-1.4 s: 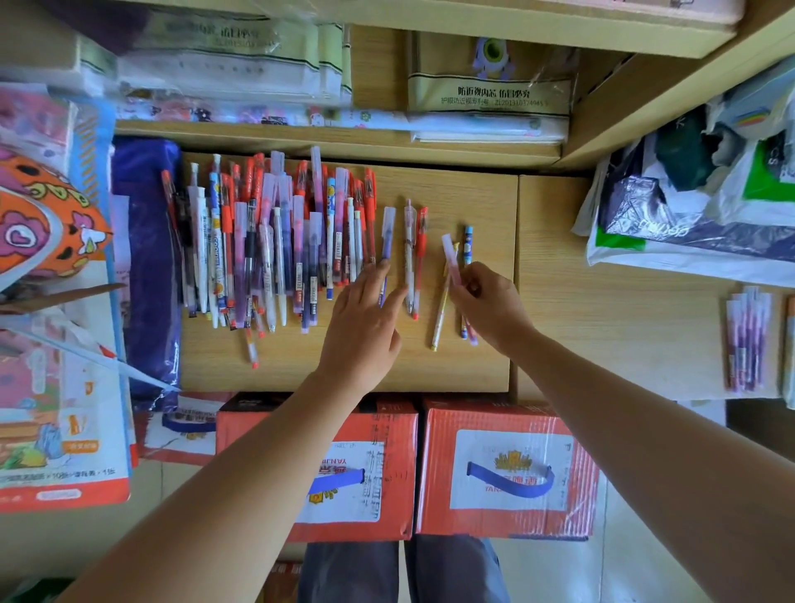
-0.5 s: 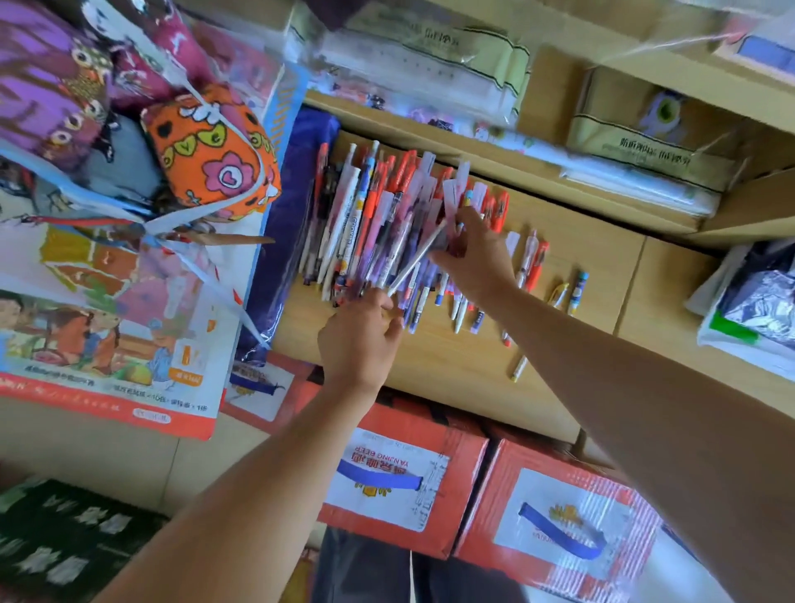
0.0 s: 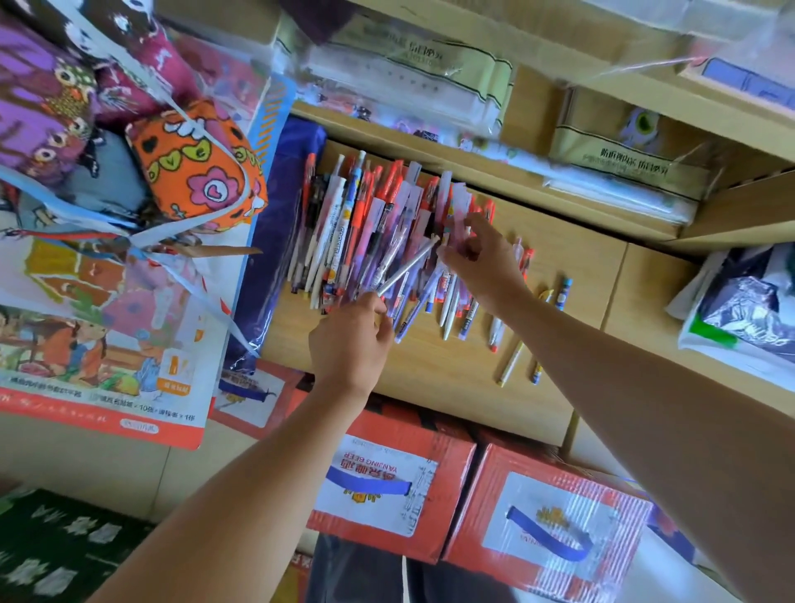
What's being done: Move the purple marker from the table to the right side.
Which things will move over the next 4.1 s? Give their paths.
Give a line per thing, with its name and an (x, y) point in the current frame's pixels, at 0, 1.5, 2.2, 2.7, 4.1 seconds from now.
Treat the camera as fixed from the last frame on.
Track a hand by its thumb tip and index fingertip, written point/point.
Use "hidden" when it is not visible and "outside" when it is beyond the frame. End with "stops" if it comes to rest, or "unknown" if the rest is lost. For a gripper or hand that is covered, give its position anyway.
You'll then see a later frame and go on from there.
bunch of pink markers: (457, 224) (500, 225) (463, 237) (467, 252) (451, 216)
pair of pink markers: hidden (407, 290) (399, 287) (402, 289) (369, 249)
white pen with black cap: (406, 267) (387, 273) stops
left hand: (385, 310)/(380, 305) (404, 336)/(398, 338) (397, 337)/(391, 341) (399, 334)/(394, 334) (373, 301)/(366, 296)
right hand: (442, 246)/(451, 224) (487, 236)/(486, 250) (447, 252)/(471, 266) (456, 270)/(480, 270) (432, 238)/(450, 259)

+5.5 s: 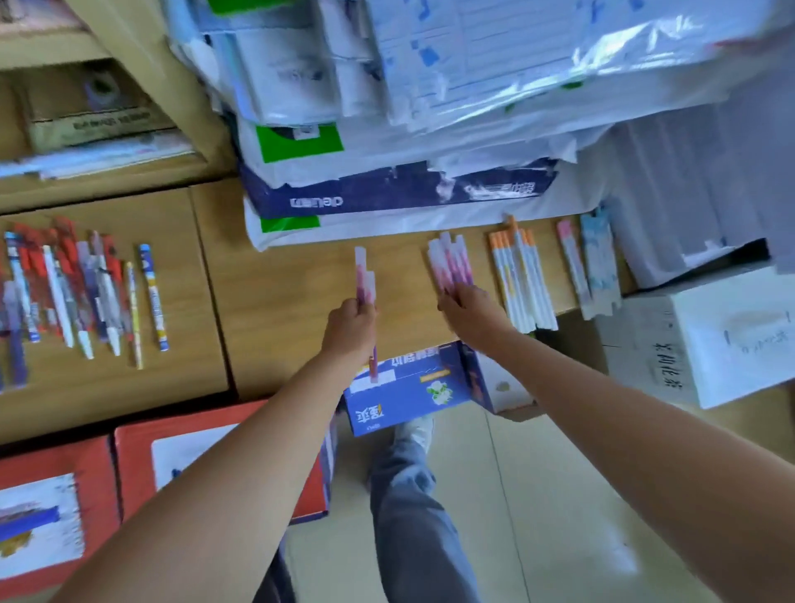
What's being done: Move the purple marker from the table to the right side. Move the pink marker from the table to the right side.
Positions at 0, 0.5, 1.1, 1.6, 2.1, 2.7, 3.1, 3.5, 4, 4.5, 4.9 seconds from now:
bunch of pink markers: (452, 276) (467, 274) (470, 275) (466, 276) (461, 280) (461, 280) hidden hidden hidden hidden hidden
pair of pink markers: (366, 298) (426, 289) (428, 287) (430, 282) (434, 286) (434, 286) (434, 286) hidden hidden hidden hidden
left hand: (367, 295)/(373, 313) (429, 288)/(422, 302) (442, 298)/(420, 276) (437, 281)/(422, 279) (390, 289)/(388, 286) (54, 388)/(53, 364) outside/(1, 399) outside outside outside outside
right hand: (444, 298)/(451, 316) (478, 278)/(483, 274) (473, 277)/(482, 262) (486, 273)/(477, 256) (453, 264)/(446, 249) (124, 363)/(116, 338) (73, 393)/(73, 374) outside outside outside outside

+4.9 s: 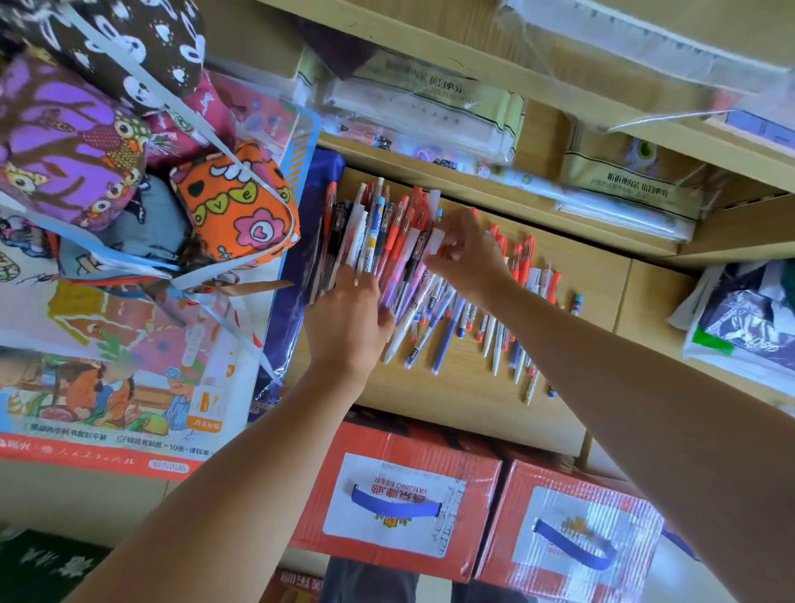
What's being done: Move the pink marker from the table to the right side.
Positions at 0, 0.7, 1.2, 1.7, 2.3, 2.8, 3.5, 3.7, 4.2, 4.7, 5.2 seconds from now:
bunch of pink markers: (420, 267) (433, 250) (435, 251) (455, 262) (431, 268) (430, 272) (489, 296) (533, 335) (737, 433) outside outside
pink marker: (400, 266) (384, 249) (389, 253) (396, 250) (393, 254) (395, 256) (473, 271) (526, 318) (729, 423) outside hidden
left hand: (381, 307)/(368, 299) (373, 292)/(363, 297) (377, 290)/(368, 297) (384, 290)/(377, 295) (385, 292)/(380, 297) (387, 293)/(384, 296) (452, 303)/(454, 319) (506, 331)/(525, 347) (728, 435)/(723, 450) outside/(778, 463) (793, 460)/(779, 427)
right hand: (428, 262)/(437, 233) (431, 199)/(435, 204) (428, 220)/(435, 225) (451, 218)/(449, 238) (429, 234)/(436, 231) (427, 234)/(430, 246) (493, 247)/(487, 266) (539, 286)/(544, 304) (755, 406)/(762, 418) outside outside

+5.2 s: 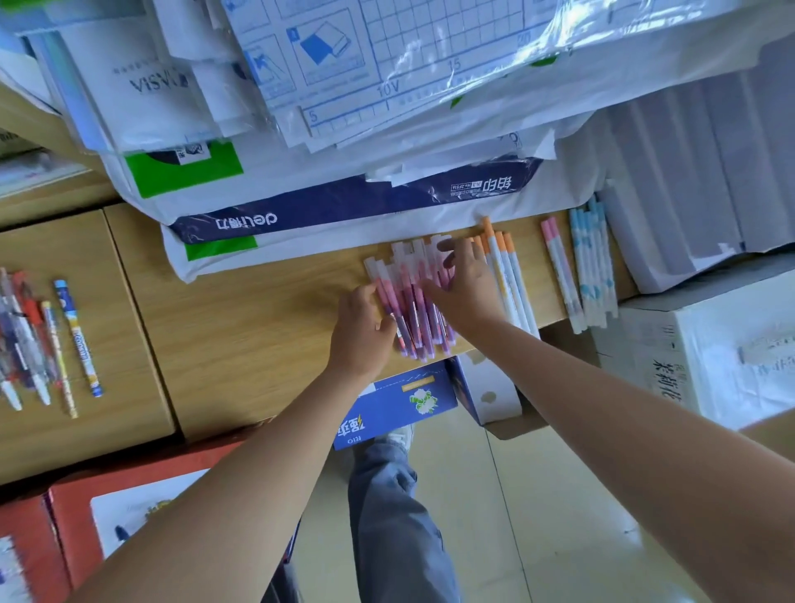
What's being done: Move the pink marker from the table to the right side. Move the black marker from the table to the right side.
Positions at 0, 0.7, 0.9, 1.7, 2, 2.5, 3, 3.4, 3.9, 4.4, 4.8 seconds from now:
blue and yellow patterned pen: (78, 338) (78, 338) (78, 338) outside outside outside stops
thin yellow pen: (60, 359) (60, 359) (60, 359) (54, 347) (52, 342) (63, 346) stops
left hand: (387, 312)/(376, 282) (392, 308)/(380, 288) (360, 308)/(364, 295) outside outside outside outside outside outside outside outside
right hand: (424, 281)/(441, 249) (444, 293)/(456, 270) (418, 278)/(421, 258) (42, 397)/(44, 342) (28, 392)/(28, 354) outside outside outside outside (14, 362)/(35, 350) (6, 367)/(29, 378)

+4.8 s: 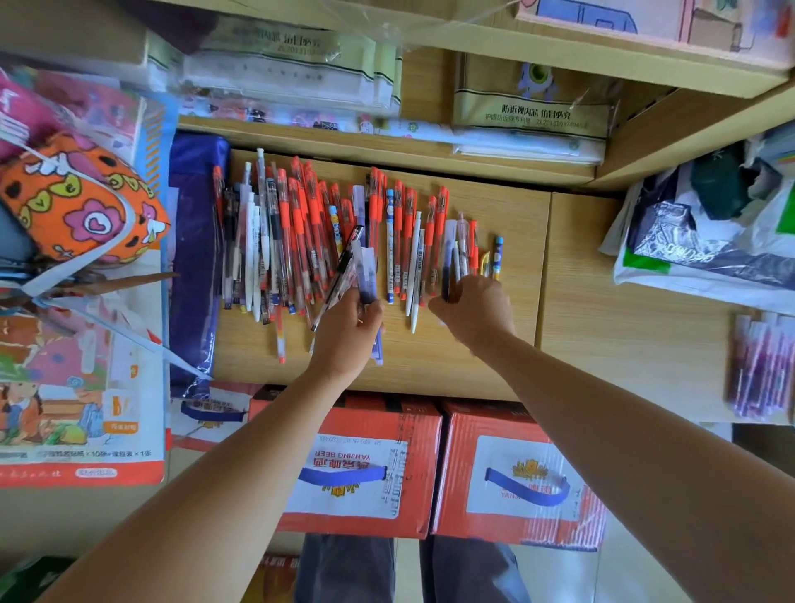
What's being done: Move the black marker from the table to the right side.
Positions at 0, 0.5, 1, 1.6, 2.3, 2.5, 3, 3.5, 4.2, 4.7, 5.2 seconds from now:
blue-purple marker with frosted cap: (373, 305) (358, 311) (356, 327) (358, 316) (248, 302) (239, 305) (222, 301) (205, 296) (205, 289) (208, 282) (210, 281)
blue-purple marker with frosted cap: (364, 292) (351, 303) (345, 308) (347, 298) (245, 300) (240, 303) (224, 299) (210, 295) (211, 290) (214, 284) (214, 283)
blue-purple marker with frosted cap: (448, 267) (368, 312) (364, 320) (366, 306) (268, 296) (262, 299) (248, 294) (233, 292) (232, 285) stops
pink marker: hidden hidden hidden hidden hidden hidden hidden (254, 228) (254, 228) (265, 236) (289, 254)
blue and yellow patterned pen: (496, 267) (496, 267) (524, 283) (467, 295) (472, 286) stops
thin yellow pen: (476, 294) (476, 294) (476, 294) (461, 307) stops
white pen with black cap: (339, 279) hidden hidden hidden (331, 299) (354, 307) (342, 315) stops
left hand: (377, 300)/(379, 310) (372, 300)/(374, 326) (364, 315)/(359, 332) (369, 311)/(365, 328) (259, 316)/(261, 330) (256, 317)/(257, 332) (237, 313)/(243, 323) (228, 311)/(228, 330) (228, 306)/(231, 319) (223, 302)/(232, 313) (223, 305)/(229, 319)
right hand: (434, 295)/(451, 312) (380, 342)/(381, 349) (495, 312)/(524, 277) (465, 298)/(477, 263) (333, 306)/(319, 273) (360, 297)/(352, 277) (333, 274)/(327, 248) (328, 278)/(310, 244) (234, 240)/(249, 174) (261, 202)/(272, 181) (271, 193)/(264, 184)

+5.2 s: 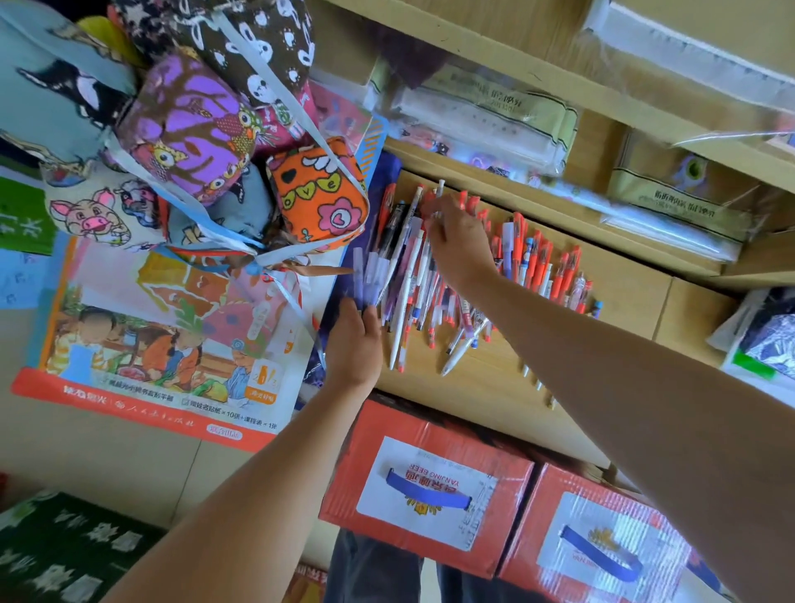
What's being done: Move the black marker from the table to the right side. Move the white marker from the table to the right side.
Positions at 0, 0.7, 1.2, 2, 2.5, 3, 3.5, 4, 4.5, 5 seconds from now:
blue-purple marker with frosted cap: (371, 283) (375, 282) (489, 291) outside outside (776, 455) (785, 467) stops
blue-purple marker with frosted cap: (359, 283) (363, 282) (476, 288) outside outside (774, 447) (778, 459) stops
blue-purple marker with frosted cap: (380, 286) (384, 284) (504, 296) outside outside (789, 469) outside stops
pink marker: (435, 275) (459, 305) (551, 355) (794, 466) outside outside outside outside outside hidden
pink marker: (405, 267) (405, 279) (505, 319) outside outside outside outside outside hidden hidden
left hand: (364, 305)/(366, 319) (376, 299)/(373, 315) (498, 307)/(488, 326) outside outside (783, 471)/(754, 464) (775, 478)/(765, 462) (780, 491)/(760, 465) (743, 485)/(756, 492) (499, 422)/(506, 407)
right hand: (439, 219)/(429, 208) (417, 228)/(425, 225) (547, 258)/(539, 282) outside outside outside outside outside outside (600, 415)/(593, 401)

